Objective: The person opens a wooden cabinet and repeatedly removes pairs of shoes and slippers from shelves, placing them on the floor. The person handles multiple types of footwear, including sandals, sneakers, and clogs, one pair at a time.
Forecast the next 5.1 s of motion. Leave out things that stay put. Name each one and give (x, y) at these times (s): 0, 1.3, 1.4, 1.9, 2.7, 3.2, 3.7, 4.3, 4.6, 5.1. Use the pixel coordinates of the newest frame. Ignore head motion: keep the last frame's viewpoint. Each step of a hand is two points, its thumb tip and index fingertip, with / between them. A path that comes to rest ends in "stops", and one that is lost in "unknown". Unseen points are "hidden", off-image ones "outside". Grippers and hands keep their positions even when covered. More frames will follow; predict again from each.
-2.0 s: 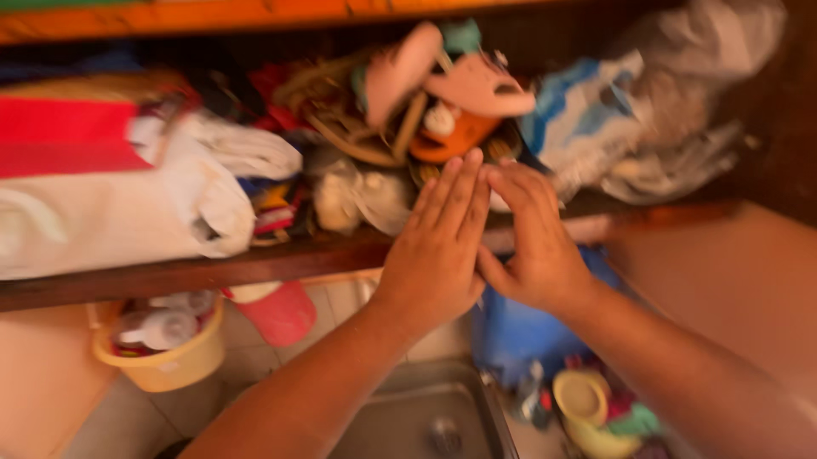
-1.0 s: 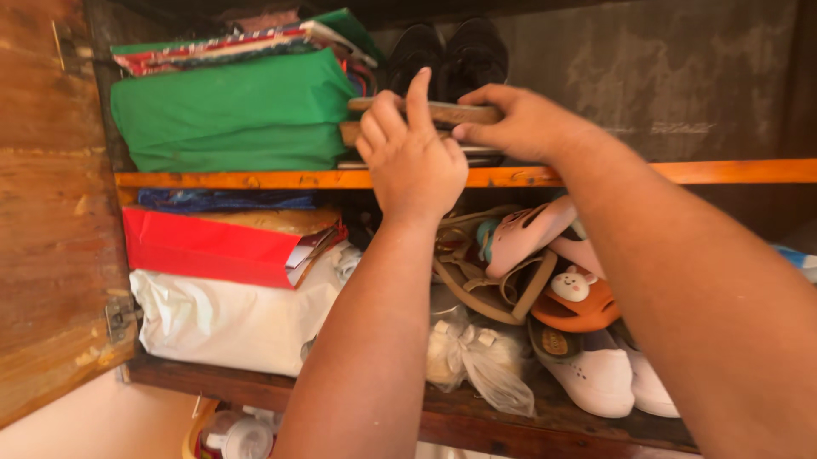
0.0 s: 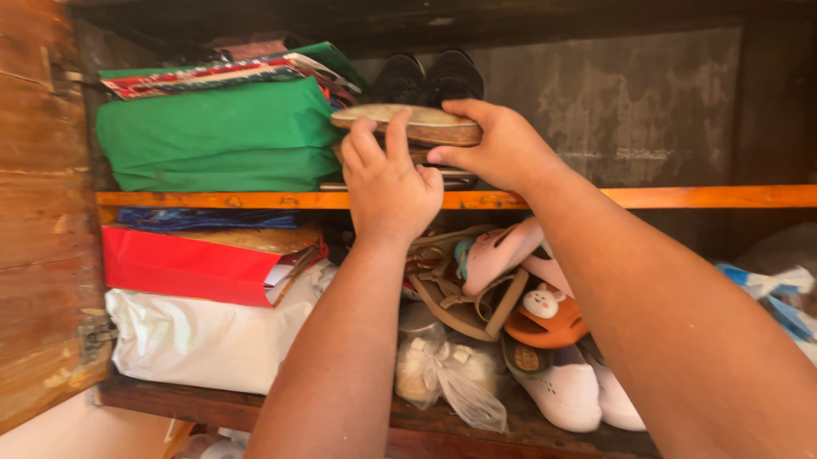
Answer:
pair of tan-soled sandals: (408, 125) outside outside hidden hidden hidden hidden hidden hidden hidden
left hand: (424, 169)/(403, 111) outside/(791, 447) outside unknown
right hand: (433, 161)/(448, 104) outside unknown

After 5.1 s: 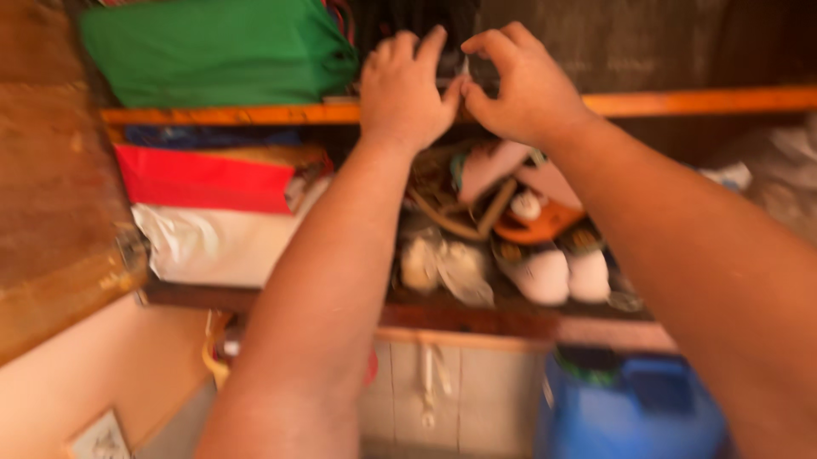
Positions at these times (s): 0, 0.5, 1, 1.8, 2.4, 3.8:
pair of flat brown slippers: (345, 98) (440, 80) (432, 83) (425, 83) (506, 58) hidden
left hand: (456, 82)/(436, 28) (427, 64)/(406, 4) (422, 68)/(407, 15) (418, 49)/outside (500, 122)/(425, 17) outside
right hand: (467, 89)/(468, 48) (438, 92)/(461, 60) (433, 102)/(456, 76) (441, 99)/(453, 72) (560, 113)/(571, 38) unknown

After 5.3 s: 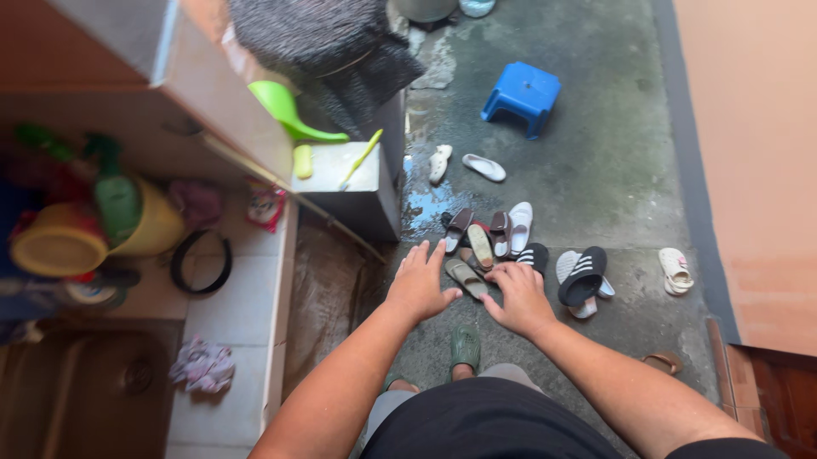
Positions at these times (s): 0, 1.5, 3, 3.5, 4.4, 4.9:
left hand: (458, 294)/(439, 239) (417, 223)/(408, 163) unknown
right hand: (484, 300)/(489, 278) (423, 223)/(413, 173) unknown

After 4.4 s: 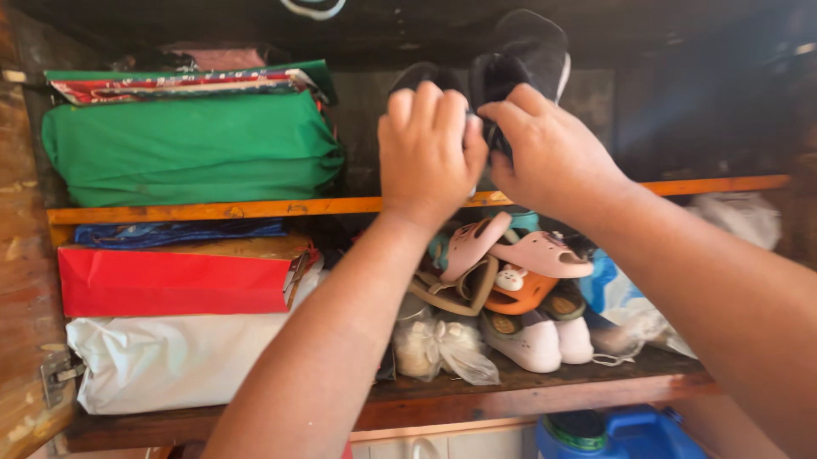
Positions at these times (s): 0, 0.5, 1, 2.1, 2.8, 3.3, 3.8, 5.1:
black sneaker (left of pair): (428, 89) (569, 186) outside hidden hidden hidden hidden hidden
black sneaker (right of pair): (521, 74) (714, 167) outside hidden hidden hidden hidden hidden
left hand: (475, 128)/(462, 116) (683, 285)/(652, 264) outside unknown
right hand: (500, 153)/(484, 115) (693, 321)/(672, 246) outside unknown

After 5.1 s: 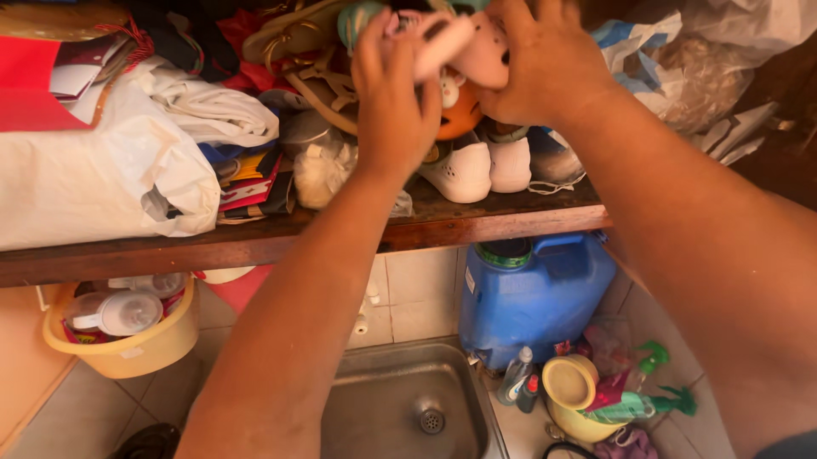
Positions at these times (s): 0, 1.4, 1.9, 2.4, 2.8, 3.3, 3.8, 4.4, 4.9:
bunch of pink slides and a teal clog: (453, 45) (616, 313) outside outside outside outside hidden hidden hidden
left hand: (426, 77)/(416, 43) (596, 421)/(591, 392) outside outside outside outside outside (457, 323)/(472, 257) (409, 67)/(371, 7)
right hand: (487, 88)/(496, 1) (640, 404)/(704, 363) outside outside outside outside outside (469, 311)/(476, 257) (444, 106)/(447, 50)

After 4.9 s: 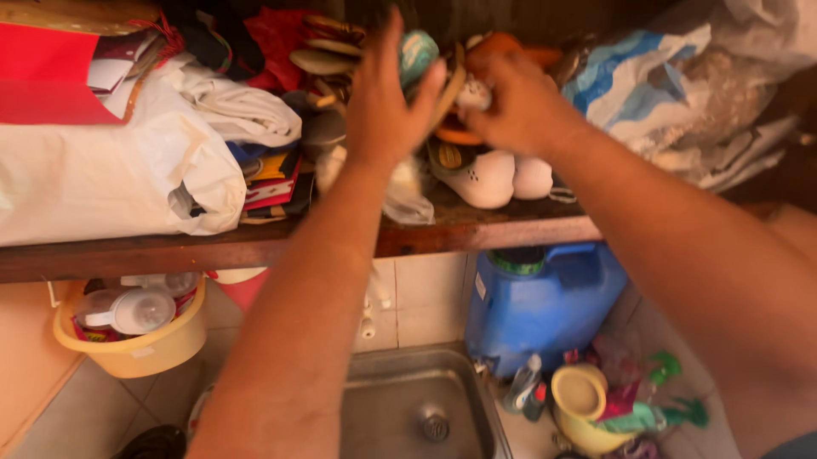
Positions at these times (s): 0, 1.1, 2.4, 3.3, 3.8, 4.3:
small teal clog: (416, 56) (420, 67) (411, 70) (538, 135) outside outside
pair of orange bunny slides: (485, 83) (510, 88) (518, 57) (638, 267) outside outside
left hand: (435, 70)/(400, 11) (438, 110)/(428, 56) (435, 103)/(421, 64) (518, 195)/(531, 157) outside outside
right hand: (467, 110)/(472, 54) (475, 59)/(494, 55) (518, 14)/(530, 6) (602, 288)/(636, 296) outside outside

